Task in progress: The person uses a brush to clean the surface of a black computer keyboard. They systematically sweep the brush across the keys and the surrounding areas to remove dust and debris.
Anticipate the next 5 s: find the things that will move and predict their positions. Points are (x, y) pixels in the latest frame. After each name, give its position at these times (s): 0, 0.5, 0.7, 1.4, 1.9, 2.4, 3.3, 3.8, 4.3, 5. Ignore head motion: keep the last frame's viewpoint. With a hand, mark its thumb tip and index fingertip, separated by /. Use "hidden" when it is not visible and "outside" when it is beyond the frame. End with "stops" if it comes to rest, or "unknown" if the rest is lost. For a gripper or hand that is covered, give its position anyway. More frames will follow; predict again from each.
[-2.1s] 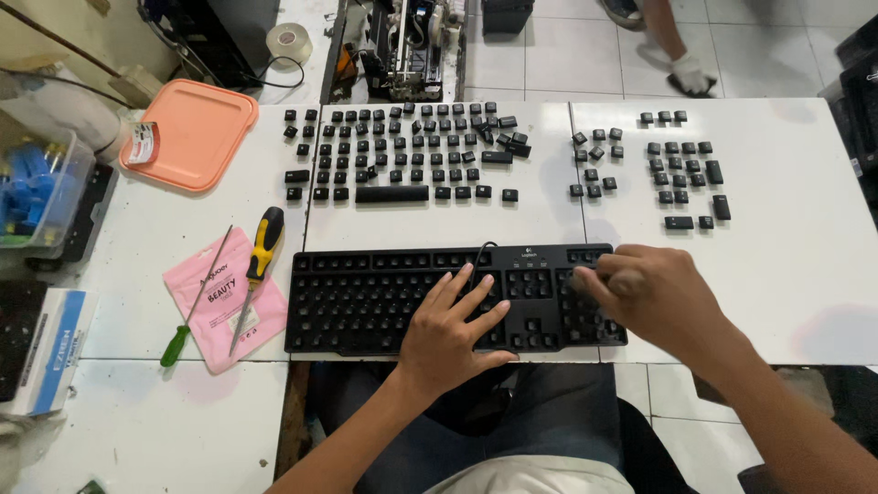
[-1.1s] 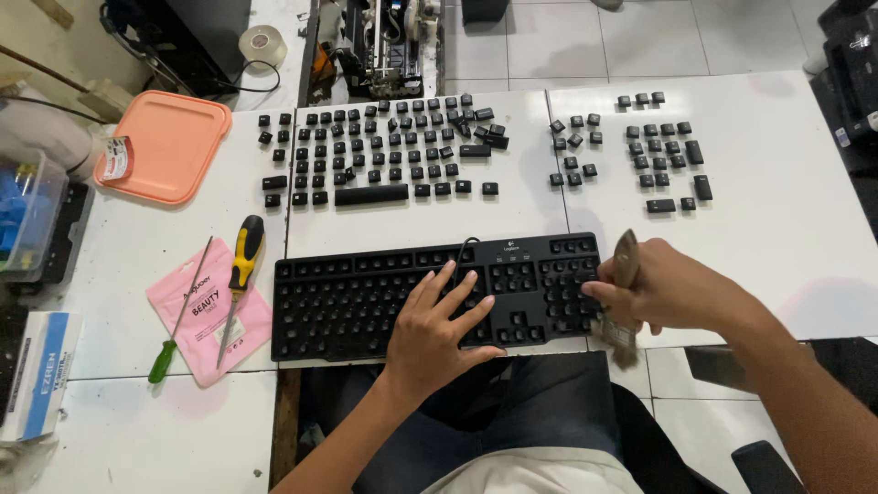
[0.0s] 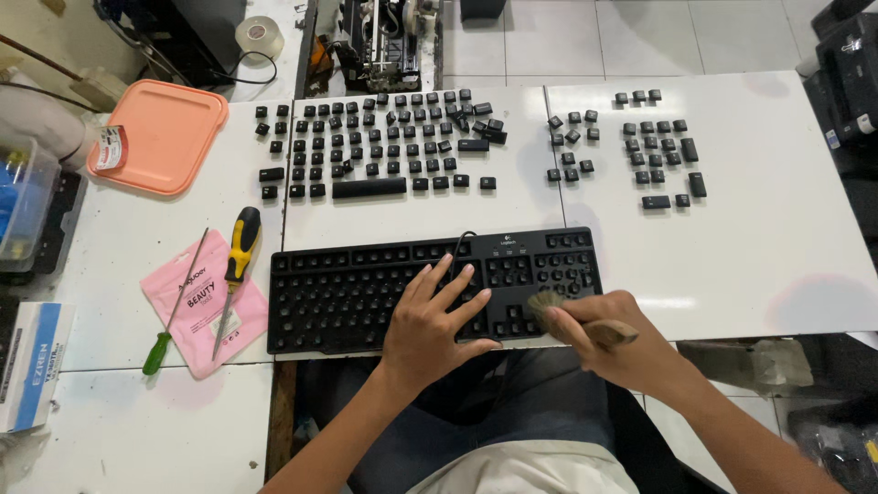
wooden-handled paintbrush: (583, 324) (687, 281) (668, 287) (627, 287) (664, 280) (600, 284) (527, 276) (618, 224) (633, 214) (568, 215)
right hand: (555, 311)/(570, 353) (657, 269)/(655, 296) (641, 269)/(631, 301) (607, 271)/(607, 307) (637, 252)/(636, 288) (573, 263)/(576, 301) (511, 235)/(510, 284) (615, 178)/(589, 234) (621, 171)/(612, 222) (563, 179)/(554, 216)

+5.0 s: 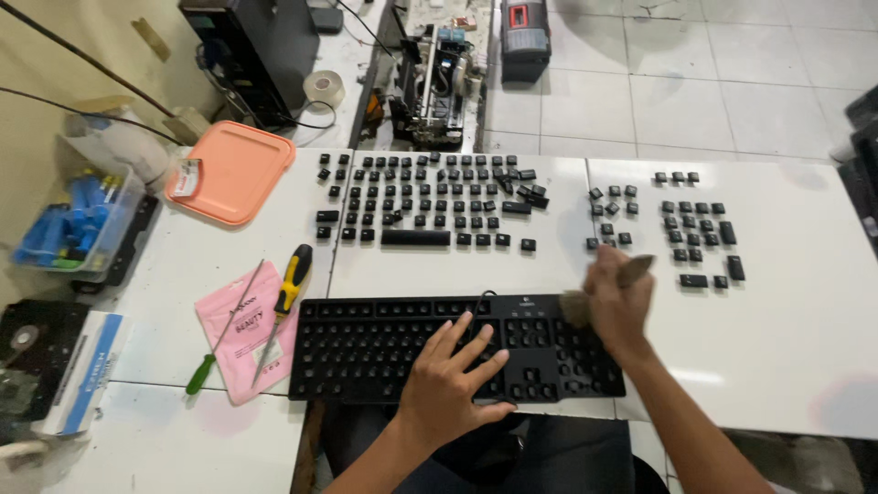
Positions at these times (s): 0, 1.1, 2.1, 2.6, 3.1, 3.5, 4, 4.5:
wooden-handled paintbrush: (608, 285) (719, 339) (660, 335) (587, 325) (599, 309) (579, 286) (583, 290) (695, 299)
right hand: (605, 250)/(594, 285) (707, 293)/(692, 336) (692, 305)/(666, 346) (546, 320)/(580, 337) (561, 300)/(593, 338) (543, 284)/(577, 311) (546, 288)/(581, 322) (729, 248)/(719, 299)

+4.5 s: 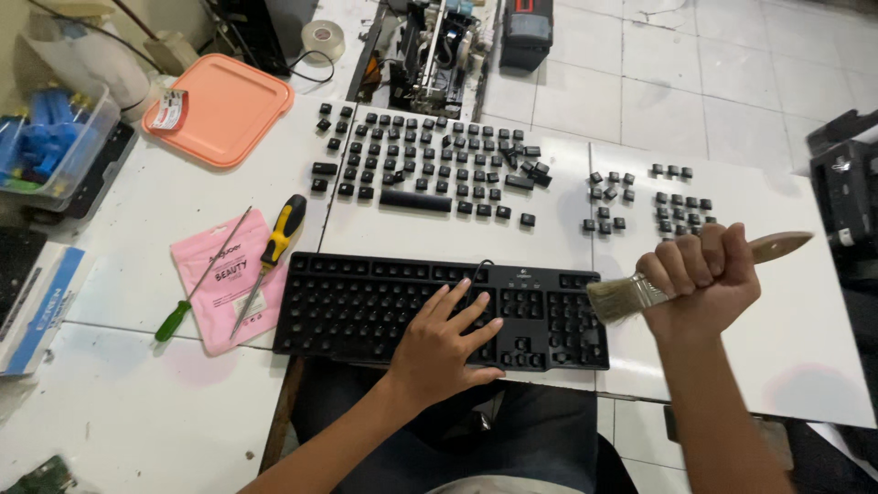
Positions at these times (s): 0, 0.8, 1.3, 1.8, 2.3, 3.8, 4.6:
wooden-handled paintbrush: (693, 276) (533, 273) (518, 284) (560, 289) (544, 292) (591, 304) (621, 309)
right hand: (733, 228)/(715, 278) (516, 251)/(537, 290) (488, 275)/(511, 305) (531, 279)/(562, 313) (521, 277)/(545, 315) (573, 283)/(585, 327) (621, 268)/(610, 309)

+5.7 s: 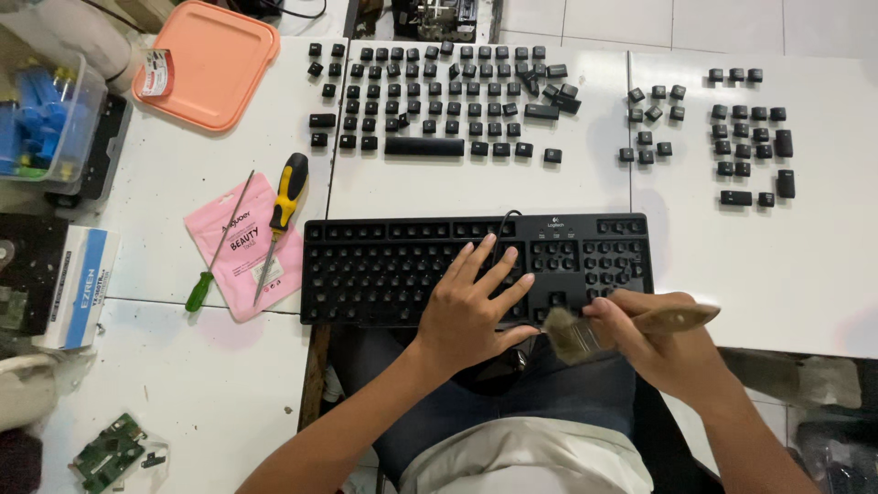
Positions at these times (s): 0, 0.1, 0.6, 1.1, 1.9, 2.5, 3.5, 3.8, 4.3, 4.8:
wooden-handled paintbrush: (631, 327) (654, 314) (602, 323) (653, 313) (647, 278) (579, 287) (555, 295) (547, 316) (546, 330) (572, 327)
left hand: (537, 330)/(532, 278) (536, 330)/(530, 277) (531, 328)/(531, 279) (535, 328)/(532, 280) (480, 265)/(483, 260) (475, 263)/(493, 235) stops
right hand: (600, 305)/(597, 338) (629, 284)/(610, 289) (558, 300)/(569, 335) (615, 285)/(614, 322) (639, 240)/(616, 268) (559, 300)/(552, 282) (522, 293)/(535, 314) (519, 304)/(532, 334) (505, 329)/(531, 366) (530, 327)/(562, 359)

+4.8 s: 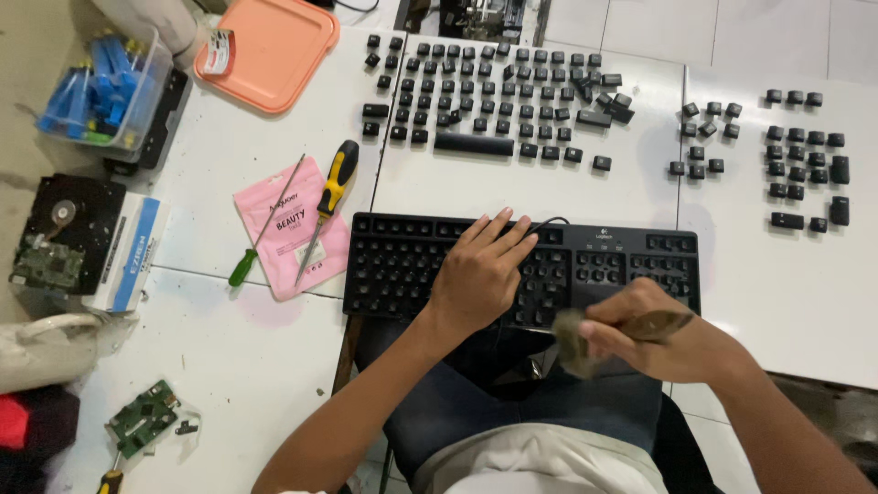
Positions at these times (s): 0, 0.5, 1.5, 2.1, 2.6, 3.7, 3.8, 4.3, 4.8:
wooden-handled paintbrush: (617, 332) (606, 321) (604, 290) (608, 291) (618, 283) (612, 283) (616, 285) (634, 277) (603, 313)
left hand: (513, 260)/(536, 235) (512, 262)/(536, 237) (510, 261)/(535, 238) (511, 259)/(534, 235) (510, 260)/(536, 235) (528, 285)/(500, 229) (524, 352)/(501, 237) (525, 335)/(533, 265) (568, 347)/(569, 344)
right hand: (575, 328)/(604, 364) (565, 319)/(574, 341) (571, 291)/(596, 328) (566, 285)/(591, 321) (580, 255)/(601, 299) (594, 258)/(587, 250) (594, 264)/(594, 245) (615, 251)/(608, 247) (580, 295)/(574, 287)

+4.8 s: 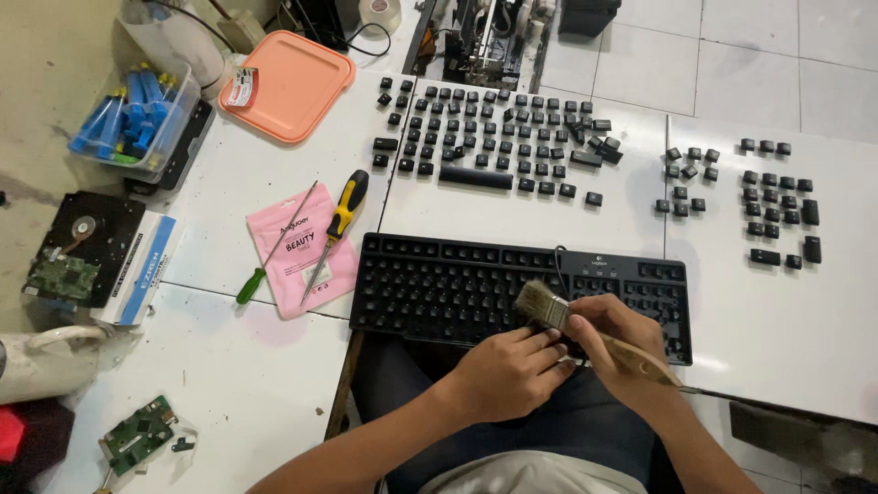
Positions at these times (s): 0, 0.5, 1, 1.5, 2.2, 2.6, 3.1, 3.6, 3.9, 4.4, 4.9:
wooden-handled paintbrush: (597, 338) (617, 410) (562, 428) (651, 362) (551, 419) (547, 411) (637, 329) (601, 318) (593, 330) (590, 299) (562, 283)
black Logitech keyboard: (521, 298) (523, 297) (500, 283) (498, 420) (534, 313) (532, 302) stops
left hand: (564, 370)/(565, 367) (503, 365)/(523, 250) (473, 358)/(549, 248) (380, 447)/(475, 371) (504, 369)/(535, 280) (560, 399)/(595, 353) (529, 360)/(550, 295) (484, 349)/(482, 255) (484, 347)/(481, 254) (483, 345)/(480, 255) (484, 344)/(467, 252)
right hand: (575, 320)/(569, 312) (575, 390)/(567, 386) (514, 403)/(526, 426) (614, 356)/(616, 376) (526, 407)/(518, 423) (524, 408)/(548, 431) (649, 302)/(615, 318) (601, 294)/(587, 319) (583, 304)/(580, 333) (583, 270)/(577, 317) (553, 258)/(549, 284)

